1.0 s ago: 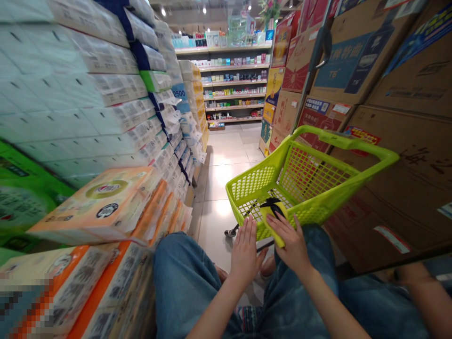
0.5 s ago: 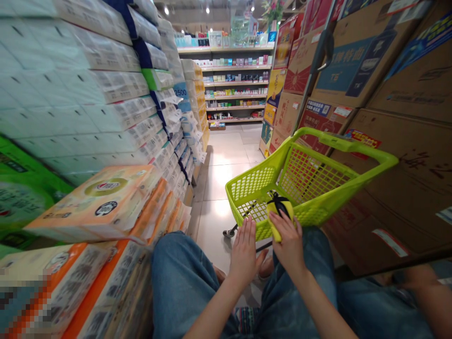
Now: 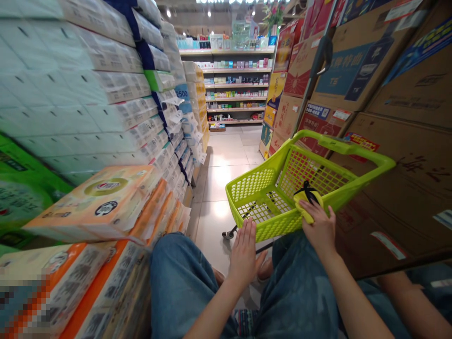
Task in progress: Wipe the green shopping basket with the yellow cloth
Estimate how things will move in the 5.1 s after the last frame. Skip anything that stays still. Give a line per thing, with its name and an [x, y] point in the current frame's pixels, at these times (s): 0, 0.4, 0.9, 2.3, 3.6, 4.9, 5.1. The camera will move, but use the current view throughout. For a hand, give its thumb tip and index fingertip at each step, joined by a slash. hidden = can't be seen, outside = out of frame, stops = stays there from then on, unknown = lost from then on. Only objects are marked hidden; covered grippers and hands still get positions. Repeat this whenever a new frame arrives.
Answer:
green shopping basket cart: [291, 190] [293, 191] [292, 190] [288, 189] [249, 184] [234, 191] [236, 192]
yellow cloth with black ribbon: [309, 203] [266, 220] [294, 209] [303, 203] [269, 189] [243, 202] [274, 189]
left hand: [263, 250]/[256, 223] [260, 251]/[255, 223] [264, 250]/[256, 223] [266, 249]/[259, 222] [199, 217]/[201, 204] [232, 219]/[233, 205] [236, 218]/[235, 202]
right hand: [305, 216]/[299, 202] [267, 243]/[252, 225] [290, 227]/[280, 209] [300, 217]/[292, 204] [266, 205]/[258, 189] [243, 221]/[231, 204] [276, 209]/[262, 191]

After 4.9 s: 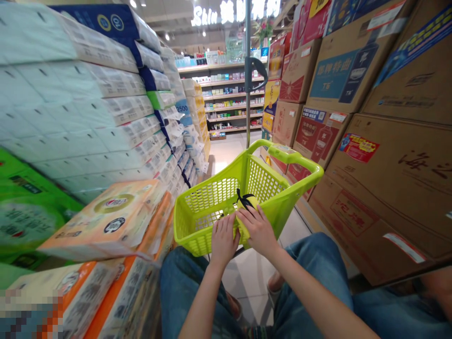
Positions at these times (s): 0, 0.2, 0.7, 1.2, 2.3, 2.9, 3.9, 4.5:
yellow cloth with black ribbon: [246, 211] [277, 196] [248, 209] [295, 186] [250, 209] [297, 185] [278, 193] [293, 186]
right hand: [248, 230]/[235, 213] [280, 216]/[264, 198] [248, 229]/[237, 211] [293, 206]/[283, 185] [250, 229]/[238, 211] [293, 205]/[283, 185] [275, 215]/[263, 196] [294, 206]/[280, 188]

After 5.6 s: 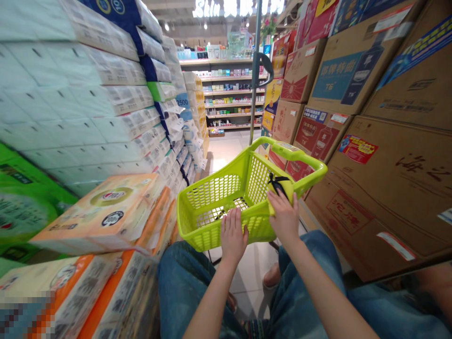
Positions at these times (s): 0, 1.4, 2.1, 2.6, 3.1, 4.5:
yellow cloth with black ribbon: [280, 191] [298, 183] [277, 195] [254, 206] [294, 184] [261, 204]
right hand: [274, 213]/[264, 193] [299, 201]/[286, 185] [281, 214]/[265, 198] [251, 226]/[239, 209] [293, 203]/[281, 188] [267, 224]/[250, 207]

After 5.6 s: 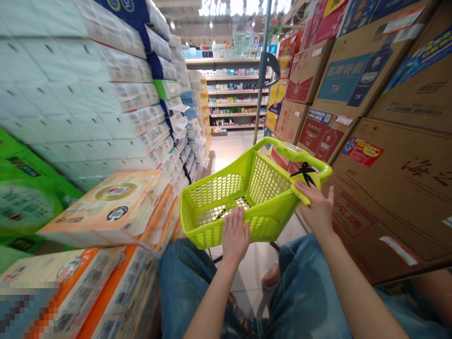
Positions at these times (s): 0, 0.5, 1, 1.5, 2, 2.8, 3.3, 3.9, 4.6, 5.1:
yellow cloth with black ribbon: [305, 184] [255, 206] [285, 190] [299, 185] [256, 205] [255, 205] [270, 199] [301, 185] [298, 186] [254, 207]
right hand: [303, 200]/[294, 185] [257, 227]/[242, 210] [280, 212]/[269, 195] [298, 203]/[286, 188] [258, 224]/[243, 209] [260, 223]/[245, 205] [266, 217]/[255, 198] [301, 200]/[289, 185] [301, 203]/[286, 189] [254, 225]/[240, 211]

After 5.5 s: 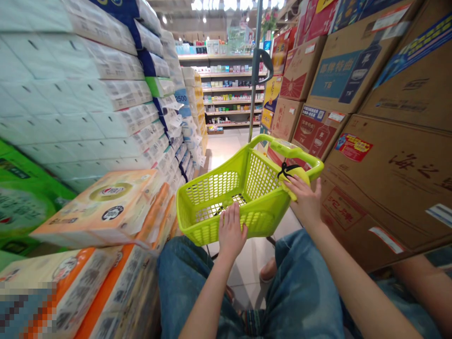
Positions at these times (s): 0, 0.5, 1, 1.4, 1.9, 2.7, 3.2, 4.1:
yellow cloth with black ribbon: [294, 180] [253, 201] [271, 192] [276, 191] [253, 204] [258, 200] [293, 182] [289, 183]
right hand: [295, 196]/[283, 182] [261, 218]/[244, 205] [267, 214]/[255, 196] [279, 210]/[263, 194] [254, 223]/[241, 205] [257, 220]/[244, 202] [294, 201]/[281, 187] [291, 204]/[276, 189]

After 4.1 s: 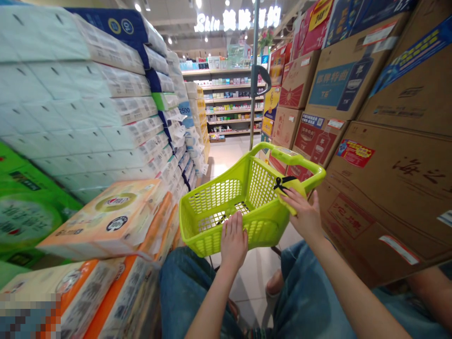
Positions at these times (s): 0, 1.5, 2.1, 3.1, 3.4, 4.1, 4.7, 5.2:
green shopping basket cart: [242, 202] [243, 199] [244, 198] [233, 202] [233, 199] [231, 204] [232, 200] [232, 198]
yellow cloth with black ribbon: [291, 191] [282, 192] [256, 208] [270, 192] [267, 189] [266, 198] [273, 198] [265, 195]
left hand: [242, 229]/[241, 211] [242, 230]/[241, 212] [241, 231]/[238, 212] [227, 225]/[225, 212] [223, 214]/[222, 208] [214, 218]/[216, 214] [278, 215]/[273, 187] [262, 209]/[265, 186]
right hand: [294, 212]/[278, 197] [288, 211]/[272, 202] [259, 225]/[244, 215] [270, 213]/[256, 199] [266, 209]/[253, 195] [265, 215]/[256, 198] [284, 196]/[278, 179] [304, 179]/[290, 175]

